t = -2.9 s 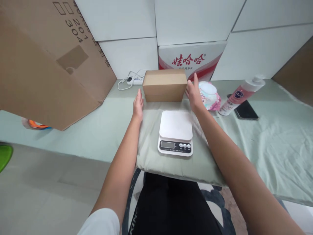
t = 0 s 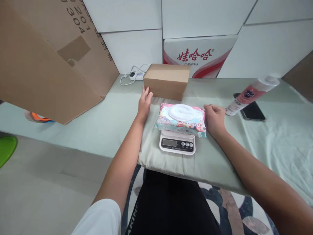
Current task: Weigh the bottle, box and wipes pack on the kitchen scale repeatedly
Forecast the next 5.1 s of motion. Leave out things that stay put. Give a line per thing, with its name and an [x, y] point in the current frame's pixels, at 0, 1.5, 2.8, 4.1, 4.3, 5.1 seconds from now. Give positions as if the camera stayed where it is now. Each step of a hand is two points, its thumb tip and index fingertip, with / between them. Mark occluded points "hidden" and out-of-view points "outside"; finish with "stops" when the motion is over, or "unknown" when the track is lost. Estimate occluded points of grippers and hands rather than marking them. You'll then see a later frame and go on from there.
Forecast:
pink and teal wipes pack: [181, 119] [181, 119] [177, 117] [209, 94] stops
pink and white bottle: [251, 94] [251, 94] [251, 94] [251, 94] [251, 94] [199, 93]

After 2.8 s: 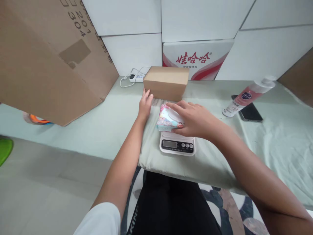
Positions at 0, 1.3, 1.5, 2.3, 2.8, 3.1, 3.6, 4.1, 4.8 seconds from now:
pink and teal wipes pack: [177, 119] [209, 96] stops
pink and white bottle: [247, 96] [247, 96] [247, 96] [198, 95] [186, 106] [185, 106] [184, 106] [185, 106] [262, 77]
right hand: [173, 129]/[166, 106] [212, 96]/[215, 97] [251, 101]/[281, 91] [184, 106]/[193, 100] [174, 115]/[182, 111] [182, 114]/[186, 101] [191, 112]/[187, 107] [175, 120]/[183, 105] [237, 85]/[258, 85]

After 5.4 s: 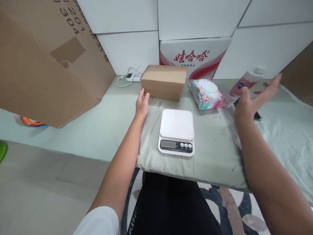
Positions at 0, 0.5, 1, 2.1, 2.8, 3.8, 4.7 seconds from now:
small brown cardboard box: [163, 82] [166, 82] [174, 82] [183, 108] [183, 108] [181, 94] [168, 81]
left hand: [149, 91]/[145, 86] [145, 91]/[144, 87] [145, 97]/[144, 87] [130, 123]/[126, 108] [124, 122]/[127, 108] [135, 114]/[142, 103] [142, 85]/[143, 82]
right hand: [235, 91]/[269, 71] [182, 85]/[183, 77] [195, 103]/[209, 76] [238, 124]/[242, 106] [239, 121]/[236, 115] [220, 117]/[223, 90] [194, 74]/[196, 65]

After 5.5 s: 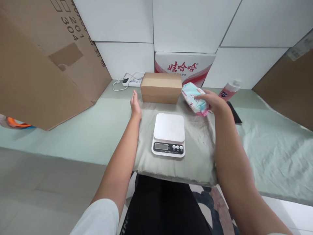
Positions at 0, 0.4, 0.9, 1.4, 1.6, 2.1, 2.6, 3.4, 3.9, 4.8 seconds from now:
pink and teal wipes pack: [195, 99] [203, 89] [176, 116] [171, 120] [172, 121] [172, 121] [172, 121] [171, 120] [169, 119] [203, 88]
left hand: [134, 92]/[134, 89] [137, 90]/[138, 88] [149, 94]/[145, 85] [149, 94]/[144, 84] [149, 94]/[145, 84] [149, 94]/[146, 85] [149, 95]/[147, 86] stops
right hand: [194, 99]/[196, 92] [209, 93]/[203, 88] [179, 123]/[176, 99] [176, 132]/[165, 110] [177, 124]/[173, 102] [199, 100]/[198, 112] [197, 101]/[199, 112] [176, 136]/[173, 107] [175, 131]/[175, 109] [206, 92]/[214, 86]

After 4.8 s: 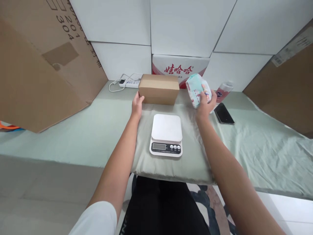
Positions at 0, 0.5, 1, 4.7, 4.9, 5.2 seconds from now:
pink and teal wipes pack: [199, 90] [189, 99] stops
pink and white bottle: [221, 94] [221, 94] [216, 97] [219, 96] [217, 98] [215, 98]
right hand: [201, 94]/[208, 88] [184, 103]/[195, 92] [204, 99]/[213, 98] [208, 101]/[215, 101] [207, 103]/[214, 102] [206, 104]/[212, 101]

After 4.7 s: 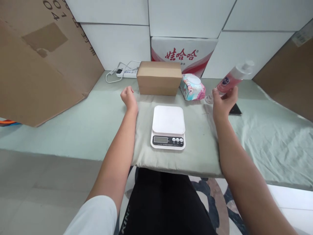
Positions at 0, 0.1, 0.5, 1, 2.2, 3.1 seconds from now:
small brown cardboard box: [159, 78] [159, 78] [159, 78] [159, 78] [168, 74] [172, 106]
pink and white bottle: [228, 82] [225, 86] [223, 86] stops
right hand: [214, 89]/[223, 89] [213, 92]/[221, 90] [211, 93]/[218, 90] [192, 93]/[195, 87] unknown

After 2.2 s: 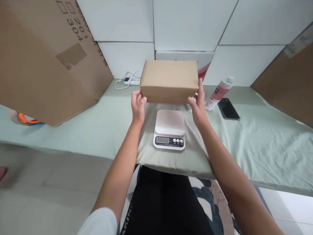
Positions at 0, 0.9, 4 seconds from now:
small brown cardboard box: [169, 82] [172, 109] [176, 109]
left hand: [145, 97]/[143, 92] [143, 126]/[141, 116] [192, 159]/[175, 170]

